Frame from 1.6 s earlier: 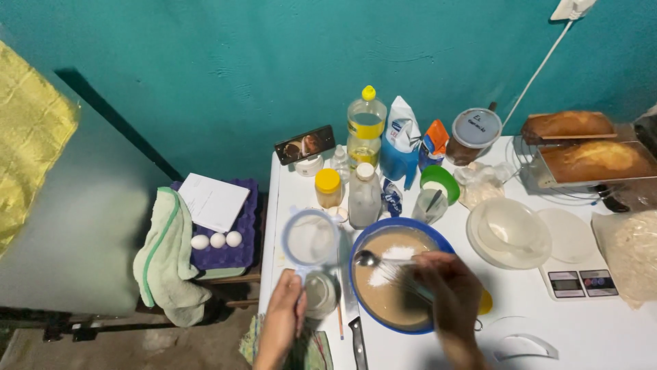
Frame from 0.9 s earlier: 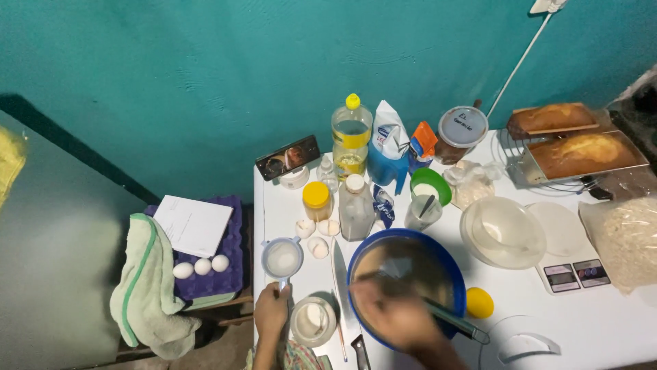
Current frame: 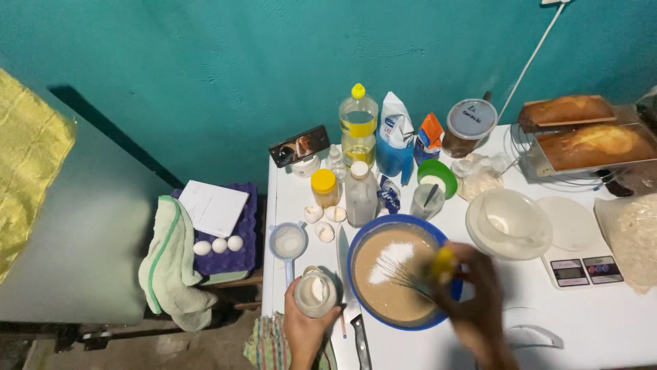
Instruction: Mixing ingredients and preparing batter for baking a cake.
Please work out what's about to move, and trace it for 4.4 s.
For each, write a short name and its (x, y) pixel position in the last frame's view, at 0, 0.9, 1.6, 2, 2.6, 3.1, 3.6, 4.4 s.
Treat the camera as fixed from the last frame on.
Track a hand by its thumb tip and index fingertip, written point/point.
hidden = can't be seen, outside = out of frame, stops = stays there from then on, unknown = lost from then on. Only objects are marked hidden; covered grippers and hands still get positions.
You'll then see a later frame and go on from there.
clear jar of white powder: (315, 294) (353, 358) outside outside (337, 347) (336, 294) (279, 194) (298, 198)
yellow jar lid: (443, 264) (371, 350) outside outside (359, 342) (351, 289) (275, 183) (287, 185)
left hand: (341, 311)/(298, 276) outside/(353, 321) outside/(357, 329) outside/(370, 341) outside/(348, 313) (344, 310)/(327, 261) (295, 200)/(265, 179) (368, 288)/(343, 268)
right hand: (430, 281)/(452, 249) outside/(365, 332) outside outside/(387, 359) (353, 367)/(360, 317) (345, 283)/(361, 279) (411, 295)/(426, 277) (430, 301)/(416, 281)

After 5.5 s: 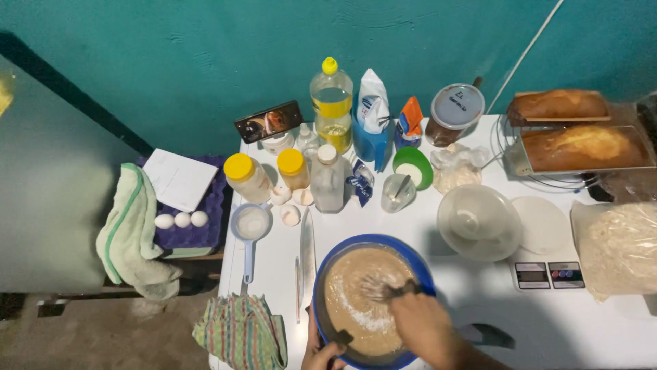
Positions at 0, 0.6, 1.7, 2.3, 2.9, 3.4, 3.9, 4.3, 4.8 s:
metal whisk: (390, 293) (384, 293) (389, 281) (375, 301) (395, 277) (410, 288) (397, 320) (408, 279) (404, 312)
blue mixing bowl of batter: (374, 300) (375, 292) (377, 285) (376, 285) (377, 287) stops
left hand: (338, 353)/(319, 298) (335, 338)/(313, 280) (343, 329)/(317, 276) stops
right hand: (403, 318)/(403, 320) (396, 323)/(401, 324) (404, 312)/(395, 307) (389, 312)/(380, 298) (393, 292)/(396, 291) (416, 292)/(410, 284) (404, 324)/(391, 318) (415, 283)/(405, 276) (419, 316)/(403, 311)

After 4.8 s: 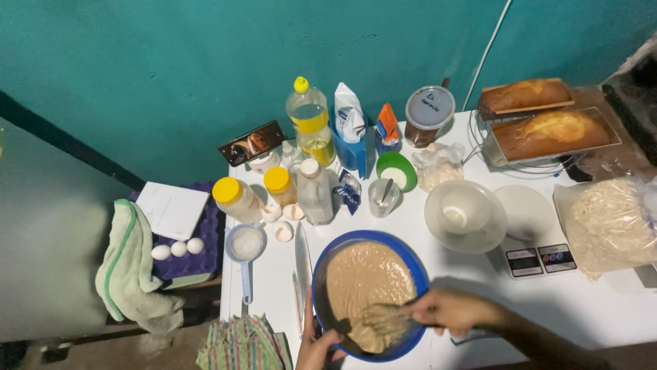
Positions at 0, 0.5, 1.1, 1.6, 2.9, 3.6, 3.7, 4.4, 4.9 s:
metal whisk: (401, 313) (387, 327) (390, 330) (381, 313) (408, 279) (396, 332) (406, 313) (394, 294) (416, 284)
right hand: (416, 316)/(401, 313) (396, 337)/(383, 330) (400, 335)/(383, 329) (390, 327)/(390, 323) (411, 290)/(406, 276) (403, 345)/(402, 336) (419, 323)/(411, 321) (400, 309)/(397, 296) (424, 290)/(417, 278)

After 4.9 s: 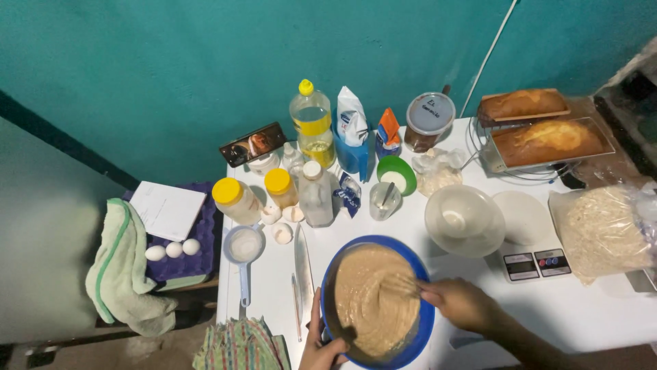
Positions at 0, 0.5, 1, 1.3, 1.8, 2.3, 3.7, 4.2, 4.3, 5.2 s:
metal whisk: (414, 288) (411, 332) (388, 323) (394, 343) (396, 293) (410, 281) (417, 291) (416, 325) (413, 280) (402, 278)
left hand: (344, 347)/(320, 289) (343, 339)/(317, 289) (351, 332)/(319, 283) (344, 346)/(319, 292) (348, 341)/(318, 288) (343, 349)/(320, 291) (347, 339)/(320, 287) (345, 335)/(320, 286) (350, 337)/(325, 285) (350, 328)/(321, 280)
right hand: (422, 293)/(414, 282) (426, 336)/(422, 346) (399, 340)/(398, 331) (403, 356)/(388, 343) (405, 307)/(407, 311) (422, 282)/(413, 280) (428, 285)/(422, 299) (435, 316)/(421, 321) (423, 282)/(415, 289) (411, 293)/(421, 295)

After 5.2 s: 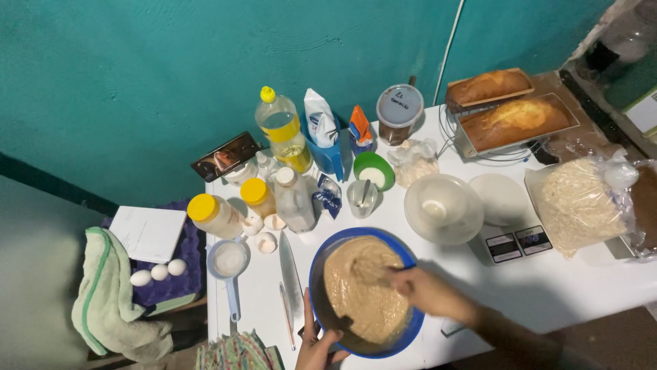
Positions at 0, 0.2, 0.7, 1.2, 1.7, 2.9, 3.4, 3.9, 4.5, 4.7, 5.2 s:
metal whisk: (389, 274) (407, 294) (390, 267) (382, 245) (369, 290) (378, 269) (378, 261) stops
blue mixing bowl of batter: (366, 292) (366, 298) (367, 297) (357, 292) (361, 281) (354, 280) (350, 272) stops
orange and blue salt bag: (361, 129) (361, 129) (361, 129) (361, 129) (361, 129) (361, 129) (354, 119) (358, 98) (344, 300) (343, 303) (351, 318)
left hand: (338, 332)/(307, 287) (334, 341)/(307, 290) (323, 334)/(310, 280) (311, 316)/(308, 269) (332, 326)/(306, 287) (334, 322)/(312, 302) unknown
right hand: (397, 289)/(406, 290) (421, 295)/(419, 302) (397, 279)/(396, 268) (387, 241)/(398, 235) (379, 293)/(370, 298) (395, 274)/(373, 267) (361, 118)/(371, 113) (375, 85)/(377, 82) (349, 255)/(351, 257) (328, 260)/(323, 268) (387, 356)/(319, 317)

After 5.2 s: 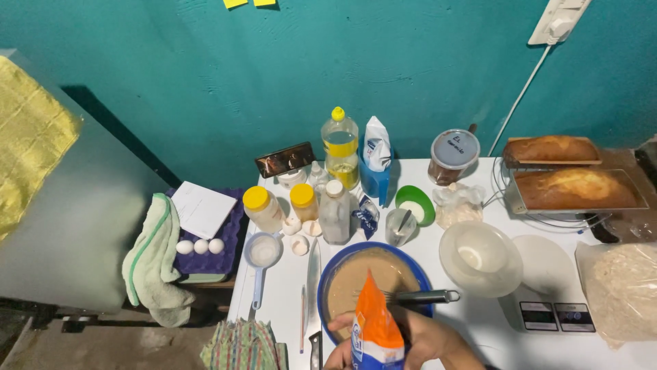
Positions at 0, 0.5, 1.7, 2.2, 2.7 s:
orange and blue salt bag: (376, 331) (352, 321) (321, 316) (283, 341) (269, 353)
left hand: (353, 360)/(358, 313) (345, 354)/(331, 296) (332, 350)/(319, 304) (304, 366)/(291, 328) outside/(280, 344)
right hand: outside/(342, 324) (410, 275)/(381, 257) (387, 273)/(363, 263) (402, 262)/(378, 250) (392, 223)/(368, 210)

